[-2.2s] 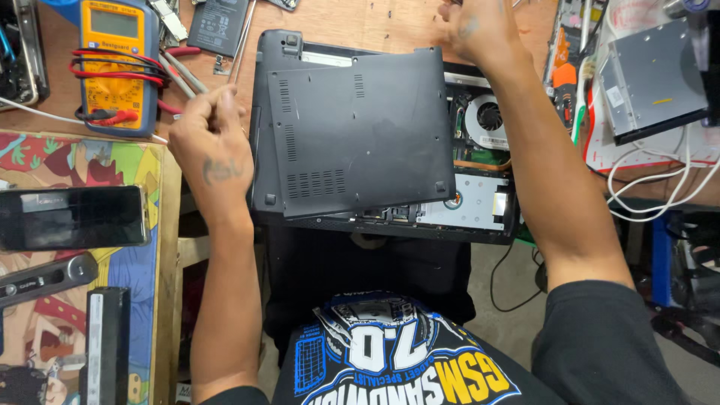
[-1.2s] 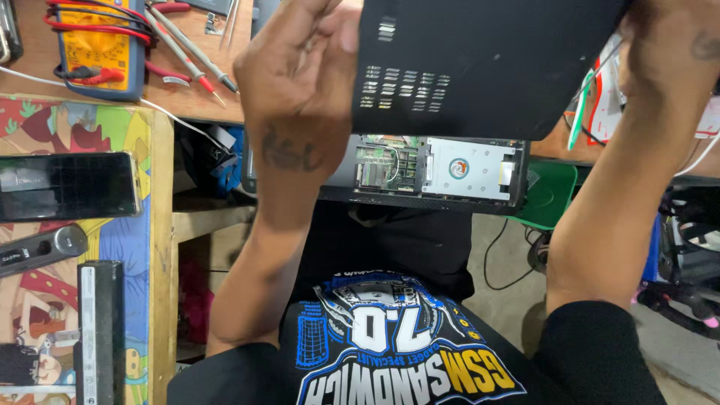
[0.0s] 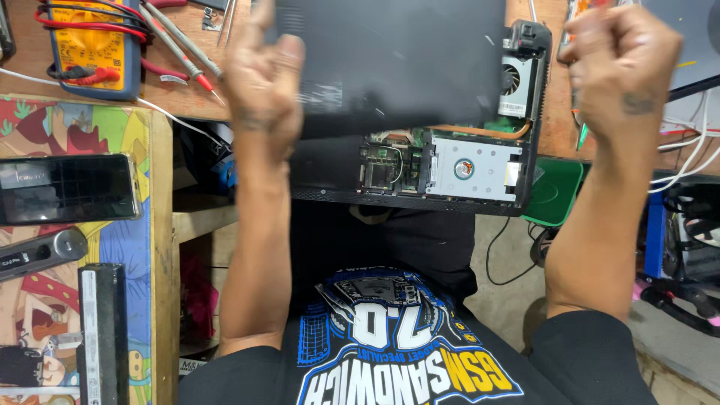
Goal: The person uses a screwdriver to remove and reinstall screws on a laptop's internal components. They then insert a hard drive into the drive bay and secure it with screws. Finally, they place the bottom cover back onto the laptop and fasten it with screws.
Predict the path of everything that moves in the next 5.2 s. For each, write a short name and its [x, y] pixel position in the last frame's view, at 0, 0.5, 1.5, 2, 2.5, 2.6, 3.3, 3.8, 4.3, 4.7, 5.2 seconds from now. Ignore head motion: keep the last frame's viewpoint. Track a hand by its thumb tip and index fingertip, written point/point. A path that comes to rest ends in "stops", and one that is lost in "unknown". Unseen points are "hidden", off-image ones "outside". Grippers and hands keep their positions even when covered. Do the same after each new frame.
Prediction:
black laptop bottom cover: [388, 47] [248, 49] [233, 58] stops
left hand: [296, 36]/outside [186, 98]/[154, 64] [204, 149]/[157, 117] [239, 168]/[216, 150] [307, 142]/[303, 129] [304, 144]/[300, 131] [347, 139]/[344, 119] [345, 137]/[344, 120] [341, 135]/[342, 119] [343, 136]/[344, 120] [347, 136]/[348, 120]
right hand: [586, 18]/[578, 41] [649, 0]/[663, 3] outside outside outside outside outside outside outside outside outside

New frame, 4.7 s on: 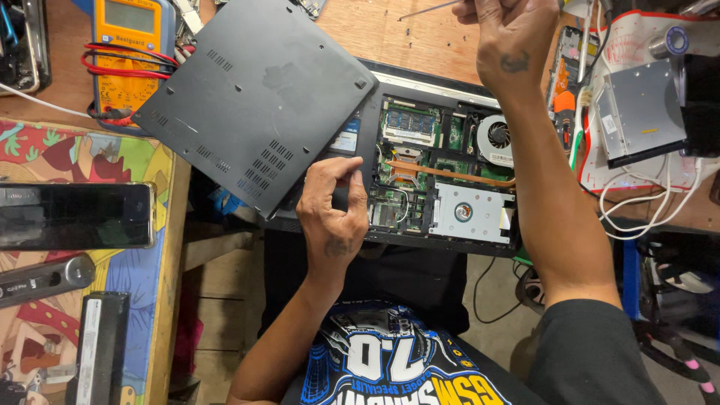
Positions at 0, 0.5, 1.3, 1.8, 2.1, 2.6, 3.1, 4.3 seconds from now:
red-handled screwdriver: [454, 3] [474, 13] [498, 13] [499, 10] [539, 25] [605, 118] [589, 152] [435, 241]
tiny screw: hidden hidden [413, 35] [410, 29] [409, 48] [411, 129] [405, 171] hidden
left hand: [356, 174]/[357, 161] [359, 175]/[361, 161] [360, 176]/[361, 161] [359, 174]/[360, 160] [373, 157]/[370, 134] [418, 138]/[411, 110] [397, 172]/[401, 164] [363, 243]/[381, 232]
right hand: outside outside outside/[480, 3] outside/[478, 3] [512, 27]/[505, 30] [564, 115]/[590, 107] [542, 155]/[565, 145] [416, 238]/[424, 232]

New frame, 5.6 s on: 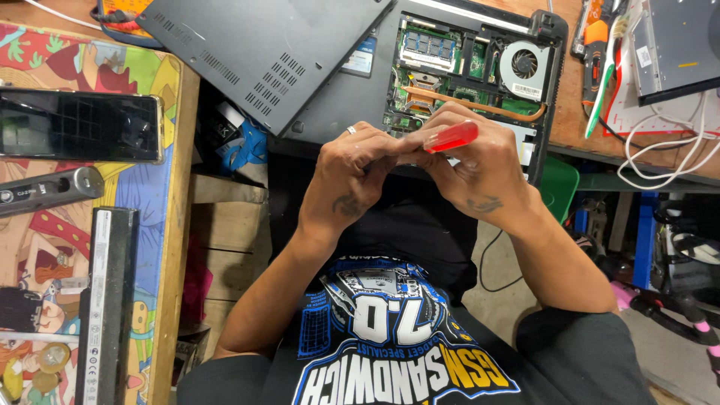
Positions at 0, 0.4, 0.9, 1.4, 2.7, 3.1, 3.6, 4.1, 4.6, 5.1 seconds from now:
red-handled screwdriver: [433, 144] [435, 149] [433, 157] [426, 157] [453, 151] [391, 160] [429, 161] [439, 156] [440, 153] [409, 161]
left hand: [391, 154]/[409, 144] [401, 158]/[403, 148] [415, 163]/[394, 152] [419, 164]/[392, 151] [382, 157]/[410, 143] [374, 158]/[378, 143] [372, 167]/[374, 154] [370, 163]/[371, 152] stops
right hand: [405, 153]/[405, 138] [407, 168]/[443, 128] [422, 169]/[432, 131] [435, 157]/[427, 133] [414, 155]/[451, 133] [414, 163]/[454, 155] [425, 181]/[458, 164] [437, 174]/[469, 156] [447, 168]/[469, 143] [428, 171]/[469, 150]

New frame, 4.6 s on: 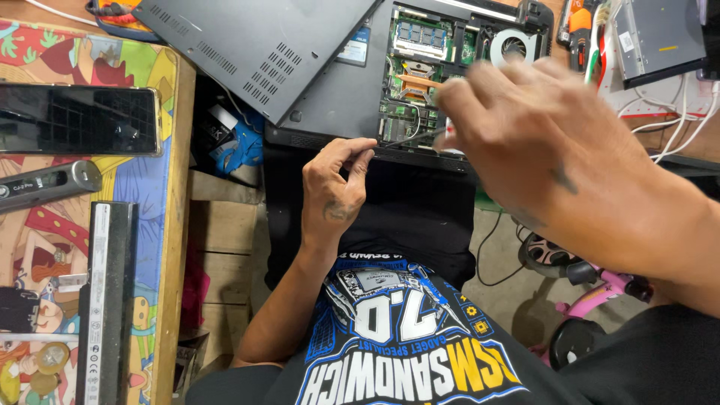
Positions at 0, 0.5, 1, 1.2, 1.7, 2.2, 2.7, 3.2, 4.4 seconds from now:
red-handled screwdriver: [443, 132] [413, 140] [433, 128] [413, 135] [434, 129] [421, 139] [425, 136] [413, 139] [526, 126]
left hand: [371, 149]/[373, 138] [370, 150]/[372, 138] [370, 149]/[372, 137] [370, 148]/[372, 137] [374, 159]/[372, 154] [387, 160]/[390, 160] [387, 159]/[391, 159] [387, 159]/[391, 158] [391, 167]/[397, 162]
right hand: [451, 146]/[472, 120] [433, 149]/[472, 126] [466, 130]/[467, 108] [474, 151]/[457, 124] [480, 137]/[475, 114] [480, 157]/[466, 130] [473, 136]/[478, 123] [472, 159]/[453, 134] [545, 131]/[542, 116]

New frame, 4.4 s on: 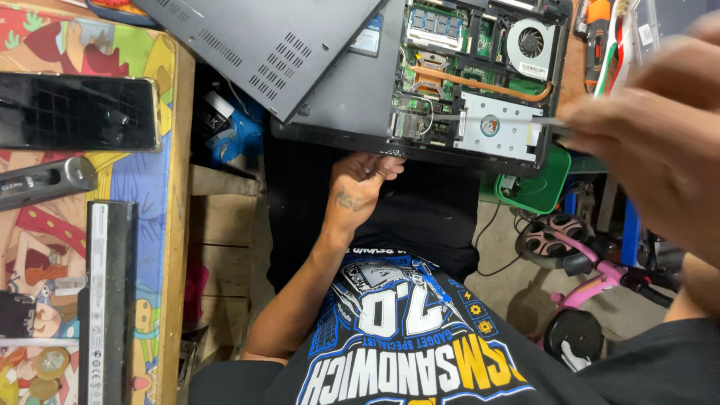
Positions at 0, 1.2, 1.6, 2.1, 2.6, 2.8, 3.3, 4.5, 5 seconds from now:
red-handled screwdriver: [546, 120] [479, 145] [488, 150] [476, 147] [470, 148] [442, 133] [446, 131] hidden [403, 162]
left hand: [391, 160]/[396, 155] [393, 161]/[398, 159] [394, 161]/[398, 161] [393, 158]/[399, 163] [392, 157]/[397, 160] [392, 159]/[396, 161] [392, 160]/[396, 163] [416, 172]/[421, 142] [395, 153]/[398, 145]
right hand: [565, 127]/[563, 110] [496, 169]/[490, 149] [463, 177]/[464, 139] [441, 147]/[470, 123] [442, 138]/[454, 119] [444, 143]/[458, 129] [459, 147]/[471, 124] [445, 178]/[462, 122] [404, 152]/[418, 132]

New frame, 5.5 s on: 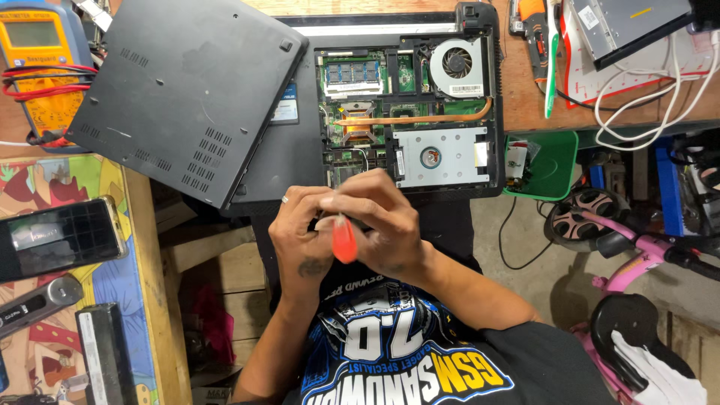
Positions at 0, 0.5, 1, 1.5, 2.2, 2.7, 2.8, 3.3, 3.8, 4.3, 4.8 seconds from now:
black laptop bottom cover: [189, 92] [189, 92] [189, 92] [189, 92] [189, 92] [189, 92] [189, 92] [189, 92] [214, 100] [195, 85] [132, 57]
red-handled screwdriver: [343, 231] [389, 190] [421, 176] [439, 175] [523, 141] [567, 15] outside outside outside outside outside
left hand: [337, 207]/[335, 196] [337, 208]/[325, 188] [342, 204]/[334, 193] [336, 200]/[333, 198] [323, 84]/[330, 82] [344, 17]/[345, 9] [347, 16]/[344, 8] [136, 37]/[127, 12] [168, 88]/[122, 55] [104, 69]/[82, 63] [16, 81]/[27, 98]
right hand: [334, 214]/[329, 198] [351, 195]/[348, 176] [372, 189]/[371, 170] [389, 191]/[391, 175] [453, 164]/[461, 145] [542, 73]/[538, 66] [528, 52]/[524, 47] outside outside [421, 44]/[418, 30] [432, 96]/[434, 75]

